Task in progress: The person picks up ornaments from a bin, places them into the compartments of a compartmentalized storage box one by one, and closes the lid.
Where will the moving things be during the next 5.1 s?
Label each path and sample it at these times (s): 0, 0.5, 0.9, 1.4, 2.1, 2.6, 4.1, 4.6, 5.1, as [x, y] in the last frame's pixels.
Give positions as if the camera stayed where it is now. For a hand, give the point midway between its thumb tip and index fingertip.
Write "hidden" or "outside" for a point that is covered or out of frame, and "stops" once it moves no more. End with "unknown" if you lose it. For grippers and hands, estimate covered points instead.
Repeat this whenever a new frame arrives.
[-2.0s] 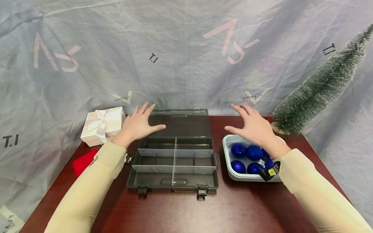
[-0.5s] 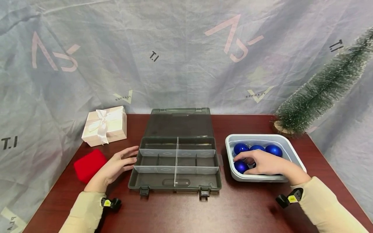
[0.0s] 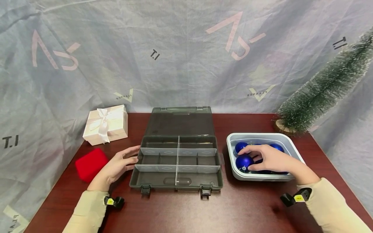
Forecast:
matte blue ball ornament: [245, 163] [247, 153] [231, 144] [202, 142] [171, 136] [164, 138] [152, 144] stops
right hand: [244, 162] [248, 152] [233, 144] [204, 142] [171, 136] [163, 137] [166, 139] [190, 138] [234, 132]

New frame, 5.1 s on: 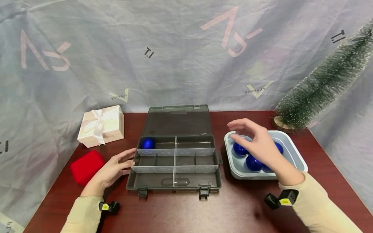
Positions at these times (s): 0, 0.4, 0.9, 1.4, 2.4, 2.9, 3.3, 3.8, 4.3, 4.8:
glossy blue ball ornament: [240, 149] [240, 149] [241, 148] [241, 149] [233, 137] [212, 133] [198, 134] [193, 139] [193, 141] [187, 145]
right hand: [231, 131] [244, 137] [241, 145] [242, 148] [236, 136] [215, 132] [201, 133] [195, 138] stops

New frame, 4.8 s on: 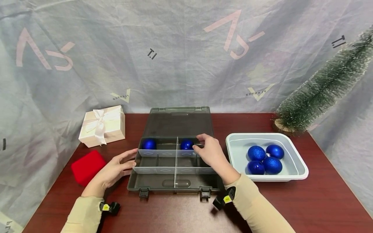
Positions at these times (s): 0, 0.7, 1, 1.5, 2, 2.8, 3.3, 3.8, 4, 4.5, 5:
glittery blue ball ornament: [256, 153] [256, 153] [256, 153] [256, 153] [256, 153] [255, 153] [254, 150] [249, 141] [243, 138] [216, 135] [186, 143]
right hand: [197, 142] [223, 136] [246, 133] [259, 140] [258, 147] [254, 151] [255, 147] [252, 138] [247, 134] [221, 131] [189, 140]

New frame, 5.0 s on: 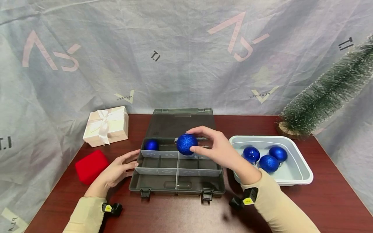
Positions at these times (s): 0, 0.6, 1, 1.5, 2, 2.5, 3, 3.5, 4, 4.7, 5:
glittery blue ball ornament: [187, 144] [159, 151] [152, 155] [153, 158] [151, 159] [147, 162] stops
right hand: [191, 141] [162, 148] [153, 153] [153, 157] [150, 158] [149, 157] [154, 153] [171, 157] [197, 154] [243, 137] [253, 137]

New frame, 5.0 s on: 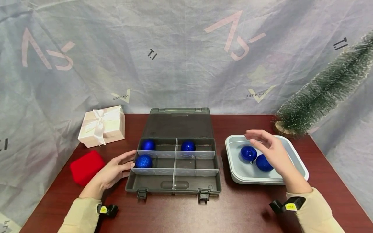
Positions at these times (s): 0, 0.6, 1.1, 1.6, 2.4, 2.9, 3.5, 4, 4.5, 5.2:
glossy blue ball ornament: [248, 153] [248, 153] [249, 153] [248, 150] [236, 140] [211, 141] [180, 143] [167, 147] [165, 155] [166, 160]
right hand: [250, 137] [250, 146] [248, 151] [249, 148] [238, 140] [215, 140] [183, 142] [170, 145] [167, 153] [166, 160]

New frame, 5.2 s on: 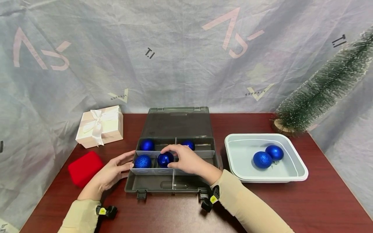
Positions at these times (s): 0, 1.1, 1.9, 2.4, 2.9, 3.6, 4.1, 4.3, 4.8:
glittery blue ball ornament: [262, 160] [262, 160] [262, 160] [262, 160] [262, 160] [260, 161] [258, 152] [257, 147] [248, 142]
right hand: [166, 160] [190, 140] [256, 141] [268, 147] [263, 153] [260, 161] [261, 151] [262, 145] [255, 140]

